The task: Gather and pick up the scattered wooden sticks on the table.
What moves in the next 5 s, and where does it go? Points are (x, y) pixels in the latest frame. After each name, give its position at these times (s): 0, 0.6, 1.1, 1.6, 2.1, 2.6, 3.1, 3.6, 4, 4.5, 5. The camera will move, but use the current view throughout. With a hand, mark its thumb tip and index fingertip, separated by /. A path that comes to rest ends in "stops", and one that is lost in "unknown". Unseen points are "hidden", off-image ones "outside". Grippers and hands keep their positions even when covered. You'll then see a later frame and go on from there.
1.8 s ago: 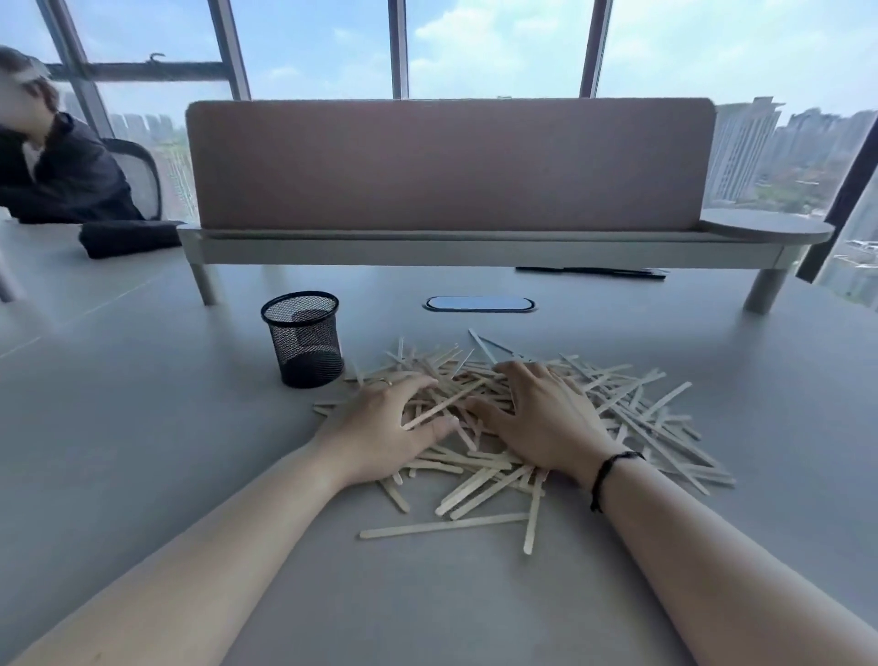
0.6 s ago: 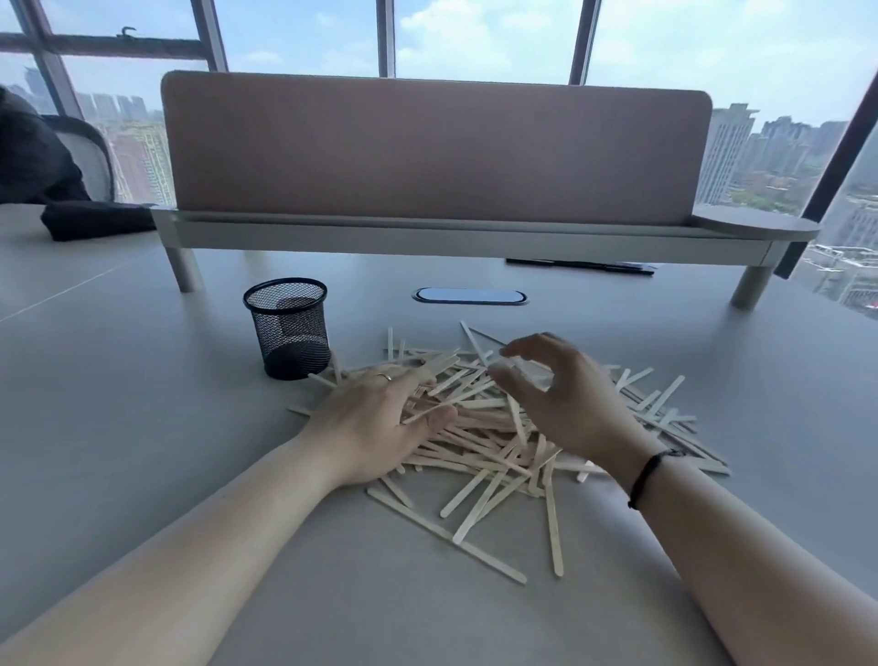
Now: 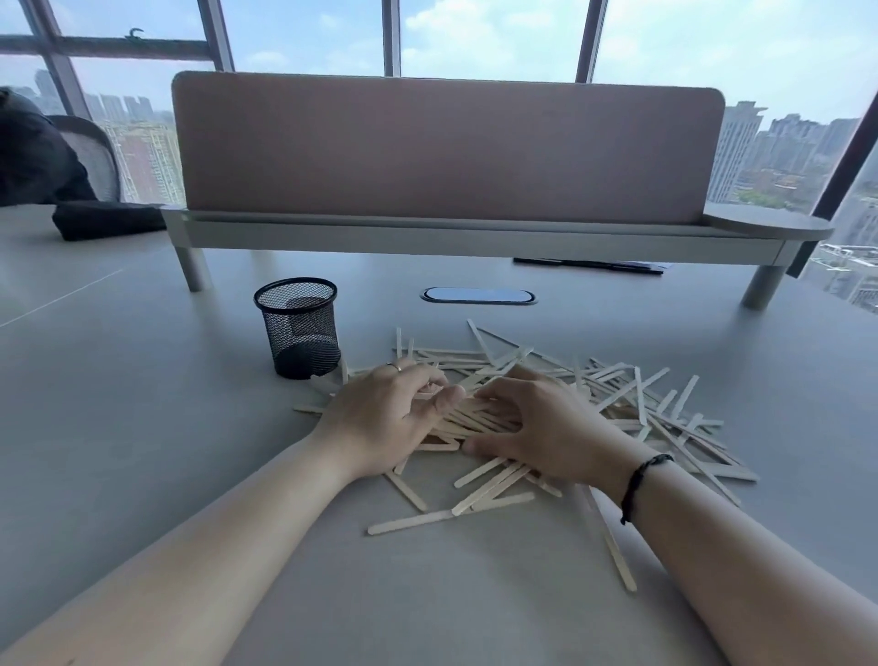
pile of wooden sticks: (501, 426) (520, 421) (533, 420) stops
bundle of wooden sticks: (501, 409) (494, 394) (522, 363) (519, 363) (521, 360) (521, 361) (505, 375) (505, 392) (521, 351) (530, 343) (556, 354)
bundle of wooden sticks: (412, 409) (411, 404) (400, 400) (383, 397) (380, 363) (344, 303) (366, 336) (368, 360) (350, 348) (374, 363) (370, 376)
left hand: (460, 391)/(447, 387) (459, 422)/(429, 336) (448, 412)/(424, 374) (417, 401)/(413, 387) (424, 343)/(408, 350) (382, 265)/(344, 326) (403, 296)/(367, 356) (399, 311)/(389, 377) (382, 300)/(363, 357) (424, 332)/(380, 381) (412, 322)/(378, 392)
right hand: (461, 445)/(472, 397) (478, 409)/(511, 411) (498, 368)/(523, 378) (497, 367)/(528, 382) (500, 360)/(531, 381) (499, 358)/(530, 384) (477, 380)/(520, 393) (457, 406)/(520, 406) (484, 347)/(532, 372) (490, 317)/(500, 373) (525, 302)/(536, 363)

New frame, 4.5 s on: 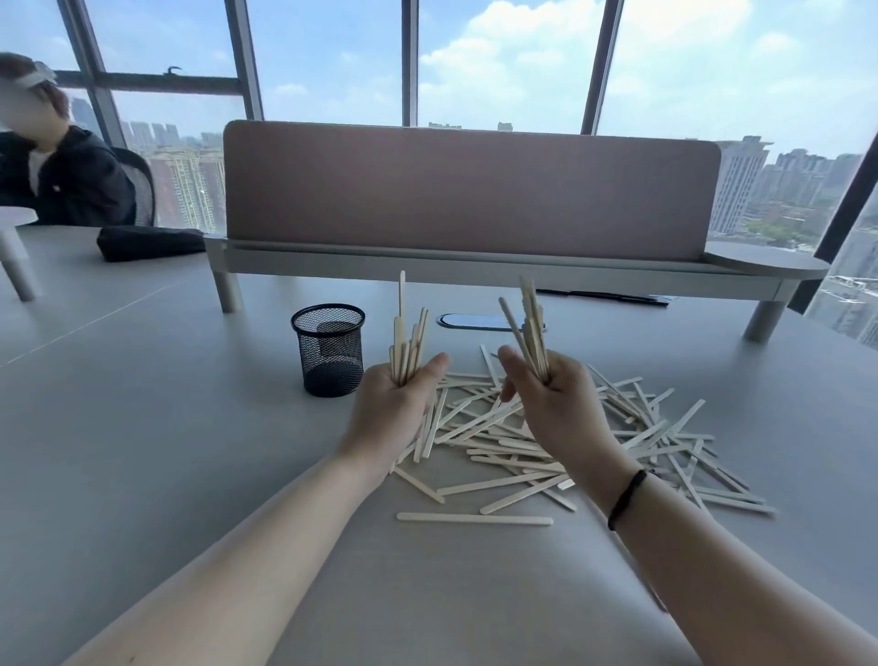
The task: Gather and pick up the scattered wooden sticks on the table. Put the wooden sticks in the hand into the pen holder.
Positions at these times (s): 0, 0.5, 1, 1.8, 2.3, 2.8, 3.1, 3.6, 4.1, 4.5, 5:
pile of wooden sticks: (549, 442) (549, 442) (549, 442) (549, 442) (549, 442) (549, 442) (549, 442) (549, 442) (549, 442) (530, 439) (538, 438)
bundle of wooden sticks: (542, 371) (565, 381) (565, 404) (412, 320) (386, 285) (345, 282) (345, 337) (337, 333) stops
bundle of wooden sticks: (402, 384) (397, 396) (403, 406) (339, 377) (348, 380) (297, 369) (284, 359) (312, 306) (318, 338) stops
left hand: (447, 359)/(407, 401) (437, 349)/(403, 411) (450, 360)/(403, 414) (357, 318)/(331, 371) (358, 320)/(374, 347) (284, 309)/(301, 343) (271, 298)/(266, 343) (321, 234)/(326, 261) (359, 359)/(350, 350) (409, 425)/(381, 390) (494, 426)/(481, 402)
right hand: (506, 347)/(514, 397) (538, 334)/(548, 389) (531, 347)/(566, 392) (369, 259)/(402, 292) (349, 227)/(377, 254) (313, 222)/(328, 252) (327, 253)/(322, 268) (386, 318)/(389, 317) (444, 412)/(456, 377) (514, 435)/(525, 395) (500, 428)/(513, 404)

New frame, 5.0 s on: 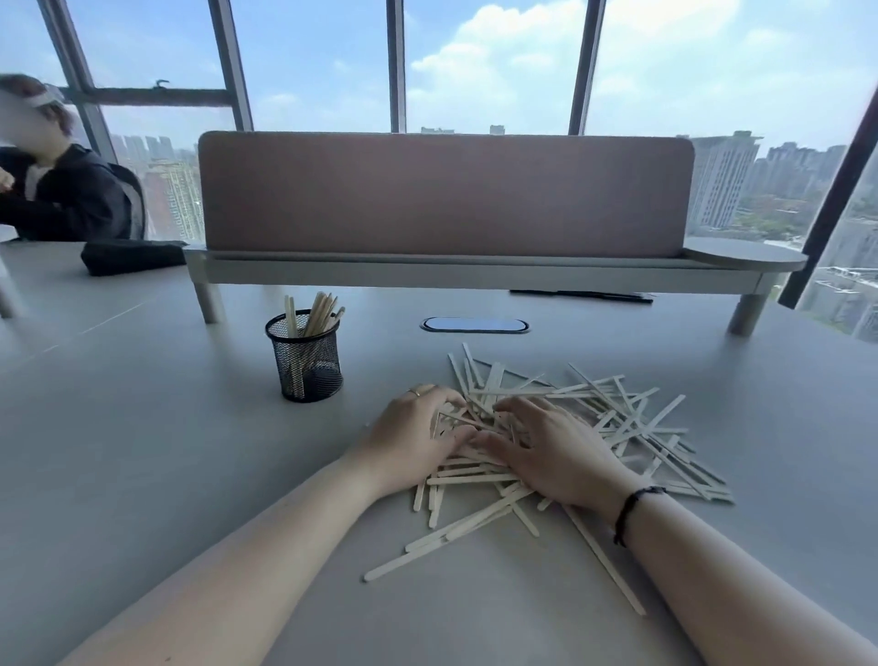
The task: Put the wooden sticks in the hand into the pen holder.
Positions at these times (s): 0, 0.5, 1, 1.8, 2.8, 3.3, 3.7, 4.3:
pile of wooden sticks: (528, 439) (521, 439) (500, 433) (482, 428) (487, 419) stops
bundle of wooden sticks: hidden hidden hidden hidden (427, 432) (414, 432) (399, 430) (373, 411)
left hand: (474, 428)/(462, 405) (487, 521)/(479, 413) (462, 479)/(464, 424) (455, 457)/(437, 411) (455, 443)/(437, 427) (422, 419)/(431, 422) (402, 417)/(414, 414) (438, 424)/(367, 411)
right hand: (478, 431)/(494, 406) (582, 378)/(614, 387) (523, 404)/(541, 407) (491, 473)/(500, 401) (490, 446)/(515, 408) (489, 463)/(507, 395) (493, 451)/(509, 405) (495, 449)/(517, 422)

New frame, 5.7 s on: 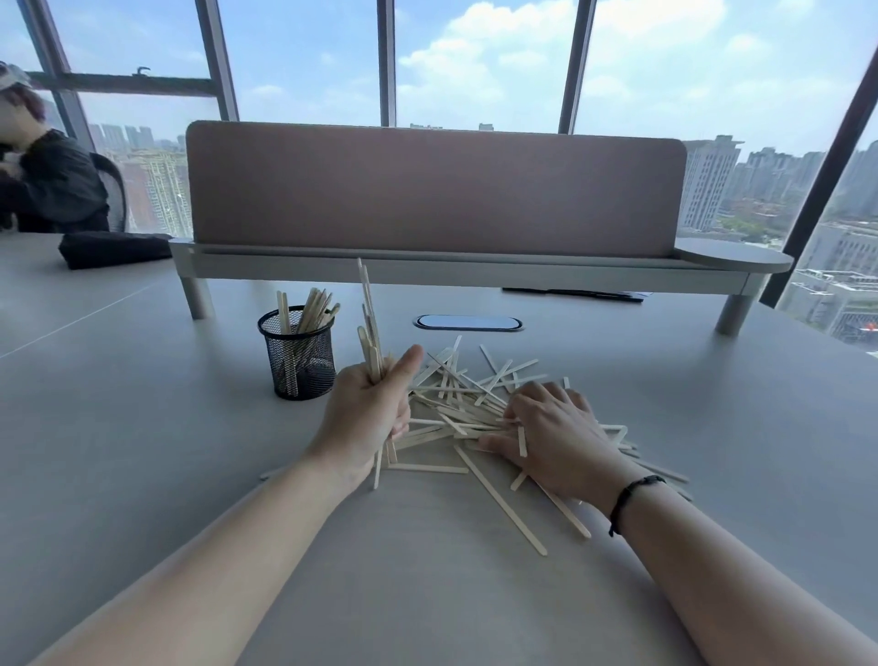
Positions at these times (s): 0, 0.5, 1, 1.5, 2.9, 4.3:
pile of wooden sticks: (480, 419) (481, 419) (483, 431) (484, 454) stops
bundle of wooden sticks: (377, 378) (385, 396) (381, 395) (386, 401) (383, 396) (373, 386)
bundle of wooden sticks: hidden (529, 423) (519, 411) (518, 396) (508, 351) (515, 345)
left hand: (423, 353)/(380, 401) (429, 361)/(394, 420) (424, 358)/(399, 427) (422, 366)/(404, 435) (416, 361)/(406, 431) (418, 356)/(391, 413)
right hand: (478, 438)/(506, 423) (475, 441)/(515, 434) (484, 414)/(521, 431) (493, 391)/(528, 401) (493, 342)/(488, 327) (489, 307)/(510, 358)

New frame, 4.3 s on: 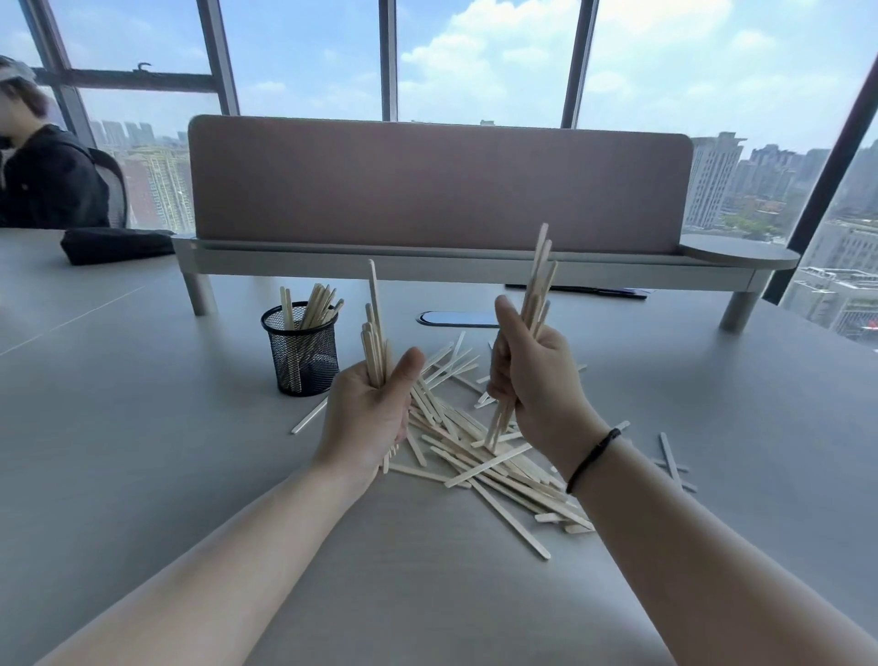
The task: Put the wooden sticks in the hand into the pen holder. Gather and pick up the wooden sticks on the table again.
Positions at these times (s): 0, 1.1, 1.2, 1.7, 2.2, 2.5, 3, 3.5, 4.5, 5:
bundle of wooden sticks: (379, 382) (372, 398) (368, 391) (245, 235) (284, 338) stops
bundle of wooden sticks: (521, 341) (486, 398) (474, 378) (322, 257) (309, 323) stops
left hand: (424, 351)/(397, 408) (411, 348)/(377, 394) (394, 331)/(381, 395) (251, 178)/(244, 219) (264, 216)/(279, 245) (264, 226)/(271, 242) (396, 409)/(383, 383) (443, 412)/(425, 392) (484, 470)/(469, 414) (473, 437)/(455, 403)
right hand: (496, 302)/(517, 353) (445, 341)/(476, 399) (435, 320)/(467, 370) (299, 180)/(313, 227) (280, 227)/(280, 241) (279, 233)/(272, 244) (457, 368)/(474, 342) (527, 401)/(542, 388) (499, 461)/(518, 389) (494, 521)/(488, 394)

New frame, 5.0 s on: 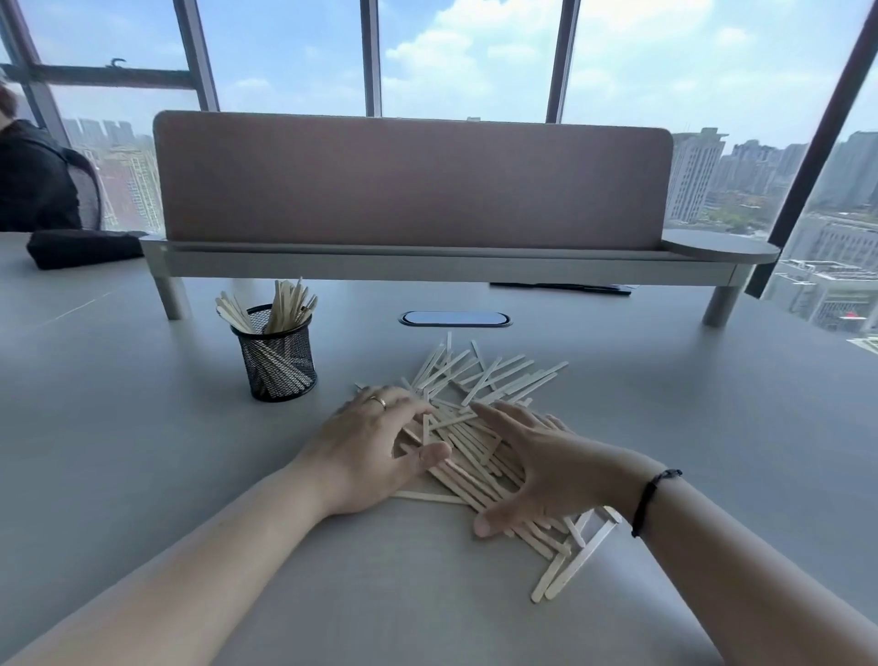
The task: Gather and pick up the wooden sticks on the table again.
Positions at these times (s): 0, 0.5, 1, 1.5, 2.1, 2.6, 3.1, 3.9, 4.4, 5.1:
pile of wooden sticks: (473, 453) (486, 454) (474, 452) (465, 434) (464, 431) (463, 429) (466, 428) (463, 428) (460, 430) (454, 431)
bundle of wooden sticks: hidden hidden hidden (419, 444) (407, 442) (406, 442) (410, 440) (403, 432) (402, 391) (363, 326)
left hand: (450, 443)/(435, 407) (471, 497)/(467, 420) (473, 490)/(451, 435) (467, 459)/(446, 417) (455, 446)/(431, 425) (448, 437)/(435, 424) (419, 426)/(443, 419) (420, 440)/(447, 413) (391, 416)/(446, 370) (405, 314)/(400, 315)
right hand: (473, 531)/(469, 398) (472, 419)/(482, 374) (464, 401)/(476, 373) (485, 388)/(500, 396) (482, 395)/(496, 396) (482, 395)/(497, 396) (485, 390)/(500, 395) (494, 382)/(502, 395) (491, 387)/(507, 403) (452, 463)/(468, 391)

